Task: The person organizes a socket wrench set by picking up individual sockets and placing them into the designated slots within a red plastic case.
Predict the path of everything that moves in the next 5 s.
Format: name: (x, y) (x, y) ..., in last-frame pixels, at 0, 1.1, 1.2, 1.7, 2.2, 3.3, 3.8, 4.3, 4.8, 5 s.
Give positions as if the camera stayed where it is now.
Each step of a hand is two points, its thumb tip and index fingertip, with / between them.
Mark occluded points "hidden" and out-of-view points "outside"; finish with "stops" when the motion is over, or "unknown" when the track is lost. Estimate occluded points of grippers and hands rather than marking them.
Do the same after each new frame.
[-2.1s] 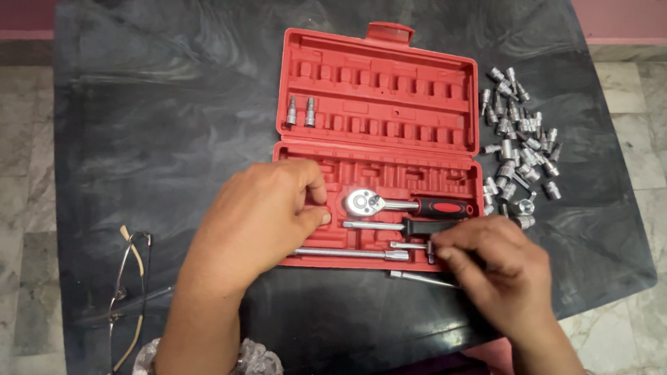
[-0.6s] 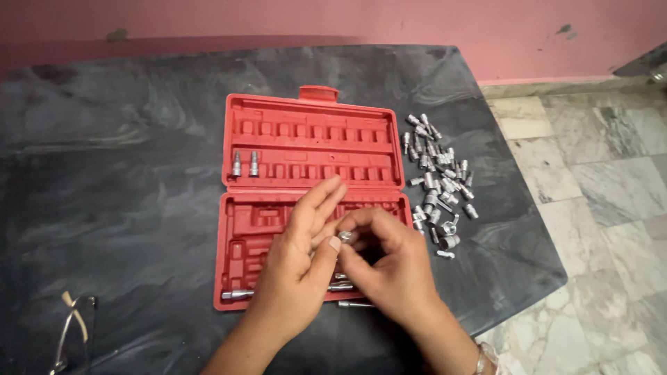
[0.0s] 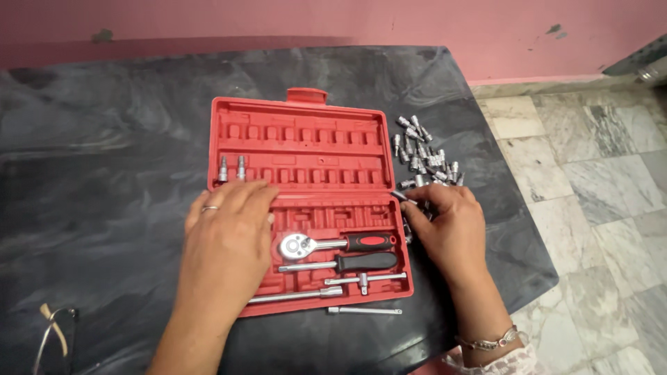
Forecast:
short chrome socket: hidden (427, 188) (411, 195) (391, 204) (402, 178) hidden hidden hidden hidden hidden
chrome bit socket: hidden hidden hidden hidden hidden hidden (410, 194) (262, 157) (206, 142) (204, 143)
left hand: (268, 218)/(271, 189) (224, 190)/(228, 178) (231, 193)/(237, 182) (207, 183)/(214, 171) (221, 193)/(220, 180) (232, 193)/(236, 186) (235, 204)/(239, 193) (200, 192)/(179, 164) (211, 191)/(186, 150) (211, 188)/(193, 149)
right hand: (406, 206)/(413, 195) (440, 190)/(424, 176) (422, 196)/(408, 182) (401, 204)/(392, 187) (409, 182)/(410, 169) (406, 169)/(411, 147) (419, 195)/(424, 172) (258, 139)/(258, 133) (202, 133)/(205, 127) (207, 137)/(211, 130)

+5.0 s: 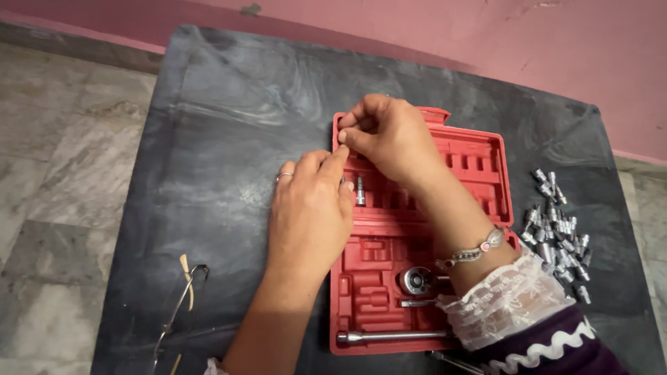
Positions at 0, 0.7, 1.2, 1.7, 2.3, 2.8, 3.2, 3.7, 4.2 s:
chrome bit socket: hidden hidden hidden (517, 214) (521, 216) (391, 163) (364, 143) stops
left hand: (346, 186)/(343, 145) (343, 187)/(343, 149) (332, 179)/(339, 149) (332, 179)/(340, 150) (336, 179)/(345, 148) (340, 183)/(345, 147) (345, 190)/(344, 146) stops
right hand: (346, 135)/(351, 128) (423, 129)/(421, 119) (582, 205)/(583, 198) (520, 224)/(526, 201) (533, 215)/(536, 206) (396, 154)/(398, 143) (364, 134)/(369, 124) (359, 144)/(363, 131) (369, 144)/(371, 133)

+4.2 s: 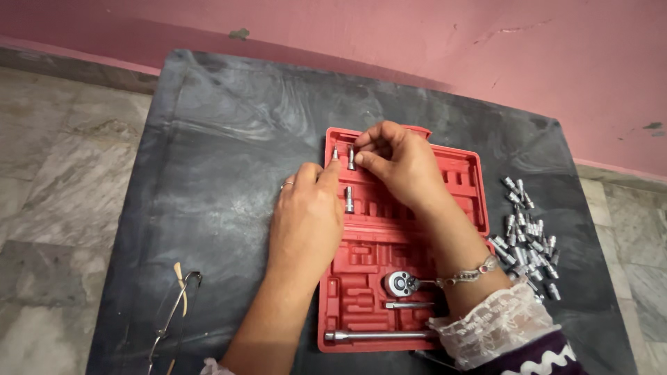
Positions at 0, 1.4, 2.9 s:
chrome bit socket: (527, 200) (513, 199) (374, 161)
right hand: (358, 156)/(360, 146) (522, 209)/(525, 201) (376, 163)/(384, 155)

